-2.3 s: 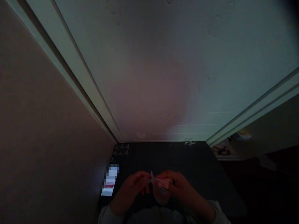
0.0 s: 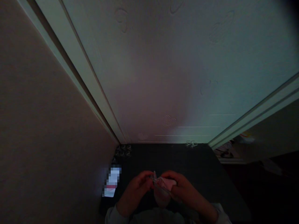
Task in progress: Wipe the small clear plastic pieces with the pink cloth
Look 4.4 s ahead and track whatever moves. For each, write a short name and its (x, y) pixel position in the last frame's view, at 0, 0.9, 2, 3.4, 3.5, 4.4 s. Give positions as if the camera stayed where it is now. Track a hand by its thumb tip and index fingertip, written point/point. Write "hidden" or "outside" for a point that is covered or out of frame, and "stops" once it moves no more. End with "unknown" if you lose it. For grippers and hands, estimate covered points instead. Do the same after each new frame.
right hand: (170, 190)/(159, 182) (167, 186)/(158, 183) (162, 182)/(161, 178) (164, 180)/(165, 181) (164, 180)/(165, 181) (170, 187)/(164, 185)

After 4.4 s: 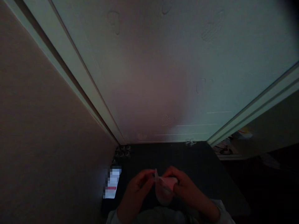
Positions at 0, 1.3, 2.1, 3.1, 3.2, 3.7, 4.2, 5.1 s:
left hand: (154, 179)/(156, 173) (151, 173)/(154, 171) (154, 183)/(154, 170) (154, 182)/(155, 169) (154, 181)/(153, 167) (155, 176)/(157, 175) (155, 177)/(156, 173) (154, 178)/(157, 168)
right hand: (169, 185)/(163, 183) (163, 180)/(164, 181) (164, 182)/(164, 182) (165, 180)/(166, 181) (166, 181)/(166, 181) (167, 184)/(166, 184) (166, 183)/(166, 182) (169, 186)/(160, 178)

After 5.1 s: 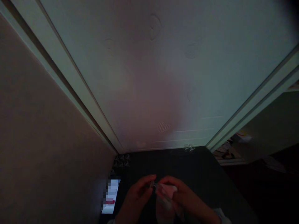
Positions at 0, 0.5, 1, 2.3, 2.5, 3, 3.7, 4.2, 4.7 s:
pink cloth: (166, 199) (166, 204) (163, 198) (164, 208) (164, 205) (164, 206) (166, 209) (164, 203) (166, 205)
small clear plastic piece: (156, 186) (155, 190) (154, 187) (154, 192) (153, 192) (153, 193) (152, 197) (152, 190) (153, 194)
left hand: (152, 188)/(155, 178) (151, 187)/(154, 184) (151, 189)/(154, 185) (152, 195)/(154, 188) (150, 188)/(151, 183) (153, 186)/(154, 192) (154, 203)/(154, 193) (149, 187)/(153, 185) (156, 199)/(155, 186)
right hand: (168, 196)/(158, 188) (162, 195)/(157, 192) (164, 197)/(159, 184) (172, 206)/(155, 198) (172, 202)/(156, 195) (173, 206)/(154, 199) (166, 206)/(160, 197) (173, 209)/(160, 197) (169, 200)/(161, 195)

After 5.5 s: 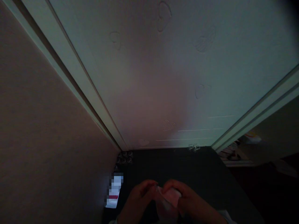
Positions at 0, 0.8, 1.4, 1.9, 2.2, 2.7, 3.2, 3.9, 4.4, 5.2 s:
left hand: (155, 186)/(158, 183) (157, 202)/(157, 186) (157, 189)/(159, 186) (157, 203)/(160, 189) (153, 191)/(152, 174) (157, 193)/(158, 189) (156, 199)/(157, 185) (156, 195)/(157, 184) (154, 195)/(155, 179) (157, 196)/(157, 185)
right hand: (181, 209)/(163, 194) (182, 211)/(164, 196) (181, 210)/(163, 198) (183, 211)/(164, 197) (183, 209)/(165, 195) (182, 210)/(163, 197) (181, 205)/(163, 193) (180, 205)/(163, 191) (178, 201)/(163, 190) (177, 203)/(163, 192)

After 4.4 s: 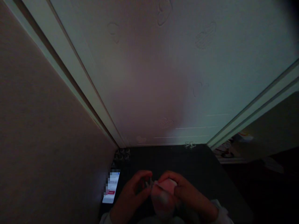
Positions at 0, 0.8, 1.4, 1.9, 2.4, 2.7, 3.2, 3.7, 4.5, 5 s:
pink cloth: (164, 195) (164, 196) (165, 200) (164, 200) (161, 196) (159, 193) (160, 190) (160, 191) (163, 186) (161, 191)
small clear plastic piece: (150, 184) (154, 185) (152, 190) (155, 187) (151, 182) (152, 182) (153, 184) (152, 183) (156, 173) (153, 178)
left hand: (150, 189)/(151, 174) (154, 190)/(154, 180) (153, 197)/(154, 185) (154, 187)/(155, 183) (150, 179)/(150, 181) (150, 179)/(150, 181) (150, 179)/(151, 181) (150, 180)/(152, 182) unknown
right hand: (174, 195)/(159, 185) (173, 196)/(159, 186) (166, 197)/(161, 187) (162, 194)/(160, 187) (168, 186)/(156, 178) (163, 182)/(154, 180) (159, 184)/(157, 188) (160, 187)/(152, 187) (166, 179)/(160, 175) (164, 182)/(158, 178)

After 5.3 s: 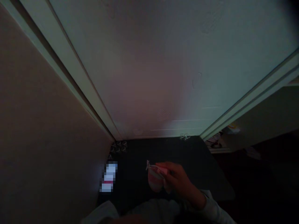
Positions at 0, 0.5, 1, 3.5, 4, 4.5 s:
pink cloth: (157, 177) (157, 171) (157, 176) hidden (195, 174) (199, 192)
small clear plastic piece: (149, 166) (147, 164) (151, 168) hidden (164, 160) (172, 183)

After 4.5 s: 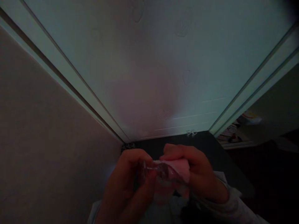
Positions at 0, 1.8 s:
pink cloth: (173, 175) (164, 145)
small clear plastic piece: (150, 169) (151, 147)
right hand: (164, 171)/(158, 165) (160, 152)/(164, 150)

